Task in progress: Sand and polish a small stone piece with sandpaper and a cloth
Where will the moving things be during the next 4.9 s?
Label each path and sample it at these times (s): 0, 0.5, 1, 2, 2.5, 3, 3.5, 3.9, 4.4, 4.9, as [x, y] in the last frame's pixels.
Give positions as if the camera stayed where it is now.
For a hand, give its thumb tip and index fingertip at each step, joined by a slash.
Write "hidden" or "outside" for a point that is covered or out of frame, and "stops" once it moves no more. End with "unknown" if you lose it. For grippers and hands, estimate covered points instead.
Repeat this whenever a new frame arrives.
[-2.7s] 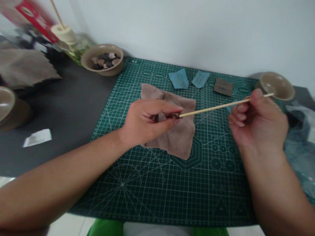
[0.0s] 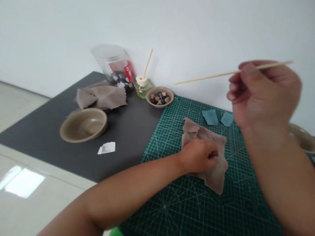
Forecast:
thin wooden stick: [232, 73] [148, 64] stops
brown polishing cloth: [212, 161] [212, 161] [212, 161] [205, 155] [215, 163] [215, 165] [227, 159] [241, 167] [238, 169] [230, 171]
small brown stone piece: hidden hidden hidden [210, 134] [211, 135] [213, 139] [215, 142] [220, 148] [220, 149] [219, 154]
right hand: [241, 68]/[242, 68] [136, 27]/[142, 45] [189, 97]/[191, 90] [222, 143]/[228, 133] unknown

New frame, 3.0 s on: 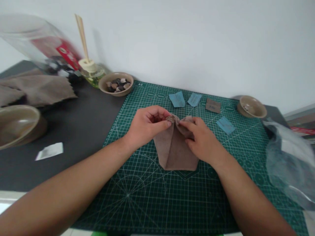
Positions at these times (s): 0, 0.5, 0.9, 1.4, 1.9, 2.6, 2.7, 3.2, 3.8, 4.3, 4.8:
brown polishing cloth: [175, 146] [183, 136] [188, 140] [186, 142] [181, 147] [189, 169] [188, 173] [192, 176] [193, 177] [194, 182] [189, 177]
small brown stone piece: [170, 119] [172, 123] [174, 127] [175, 128] [175, 133] [179, 148] [179, 150] [183, 156] [181, 161] [182, 165] [181, 157]
left hand: [173, 124]/[171, 118] [175, 127]/[173, 123] [177, 132]/[175, 129] [176, 133]/[176, 129] [178, 137]/[178, 135] [183, 152]/[186, 150] [184, 154]/[187, 151] [189, 167]/[190, 156] [187, 168]/[189, 161] [188, 171]/[191, 163] [186, 163]/[188, 157]
right hand: [188, 138]/[179, 123] [194, 126]/[192, 125] [200, 128]/[200, 129] [195, 132]/[195, 131] [185, 138]/[184, 138] [182, 149]/[177, 154] [184, 153]/[178, 155] [191, 162]/[186, 157] [183, 167]/[185, 162] [186, 167]/[185, 163] [182, 167]/[183, 160]

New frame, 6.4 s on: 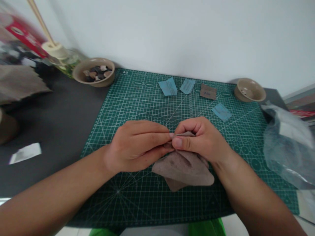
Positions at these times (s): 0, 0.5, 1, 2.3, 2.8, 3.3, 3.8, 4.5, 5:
brown polishing cloth: [183, 167] [187, 167] [188, 166] [187, 169] [182, 165] [178, 161] [179, 160] [174, 159] [173, 159]
small brown stone piece: [169, 144] [168, 145] [170, 148] [172, 151] [171, 149] [167, 142] [167, 131] stops
left hand: [173, 149]/[174, 143] [174, 154]/[181, 140] [172, 151]/[179, 143] [173, 156]/[184, 143] [172, 153]/[183, 142] [171, 147]/[182, 137] [168, 137]/[175, 131] [166, 134]/[176, 127] [167, 135]/[177, 125]
right hand: [169, 149]/[175, 146] [179, 140]/[178, 147] [177, 152]/[178, 154] [181, 156]/[180, 155] [178, 152]/[179, 153] [172, 146]/[174, 144] [173, 140]/[175, 137] [173, 133]/[174, 135] [168, 137]/[173, 136]

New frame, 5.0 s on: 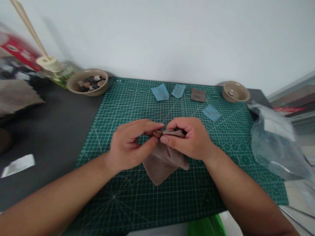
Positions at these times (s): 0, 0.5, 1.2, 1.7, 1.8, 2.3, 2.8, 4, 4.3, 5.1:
left hand: [158, 138]/[166, 128] [157, 137]/[172, 124] [158, 136]/[165, 114] [158, 136]/[165, 133] [158, 137]/[166, 133] [162, 145]/[168, 128] [161, 144]/[168, 129] [161, 139]/[169, 128] [161, 139]/[166, 130] [162, 142]/[163, 141]
right hand: [159, 140]/[164, 138] [158, 142]/[164, 139] [156, 142]/[162, 137] [157, 142]/[167, 148] [157, 143]/[169, 150] [159, 142]/[167, 147] [155, 145]/[164, 147] [160, 141]/[164, 138] [164, 139]/[166, 132] [158, 143]/[164, 143]

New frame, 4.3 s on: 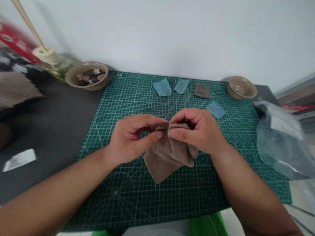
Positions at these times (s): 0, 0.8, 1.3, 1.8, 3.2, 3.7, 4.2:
brown polishing cloth: [169, 153] [170, 156] [171, 158] [174, 165] [177, 180] [176, 179] [175, 181]
small brown stone piece: [161, 127] hidden hidden hidden [163, 157] stops
left hand: [163, 135]/[169, 126] [165, 139]/[166, 137] [165, 141]/[165, 142] [168, 150]/[166, 149] [168, 168]/[175, 159] [169, 167]/[175, 160] [169, 167]/[172, 158]
right hand: [168, 135]/[169, 129] [160, 140]/[167, 140] [157, 146]/[166, 144] [157, 159]/[169, 154] [166, 174]/[176, 170] [167, 175]/[180, 169] [169, 177]/[178, 168]

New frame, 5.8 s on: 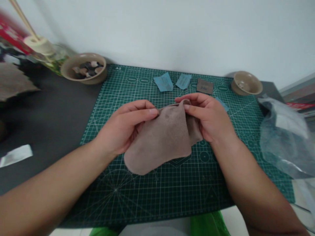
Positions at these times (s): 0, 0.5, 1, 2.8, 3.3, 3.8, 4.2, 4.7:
brown polishing cloth: [163, 136] [167, 108] [159, 100] [175, 140] stops
small brown stone piece: [158, 116] [151, 105] [165, 129] [171, 120] [252, 78] hidden hidden hidden
small dark stone piece: [241, 84] [241, 84] [241, 84] [241, 84] [241, 84] [229, 93] [215, 104] [196, 118]
left hand: [157, 112]/[156, 117] [154, 108]/[150, 109] [166, 133]/[164, 132] [172, 139]/[170, 124] [170, 143]/[172, 134] [169, 143]/[171, 137] stops
right hand: [180, 107]/[182, 100] [192, 106]/[191, 90] [181, 116]/[174, 114] [167, 127]/[169, 119] [251, 79]/[255, 77] [239, 82]/[244, 82] [238, 79]/[241, 81] [194, 119]/[192, 113]

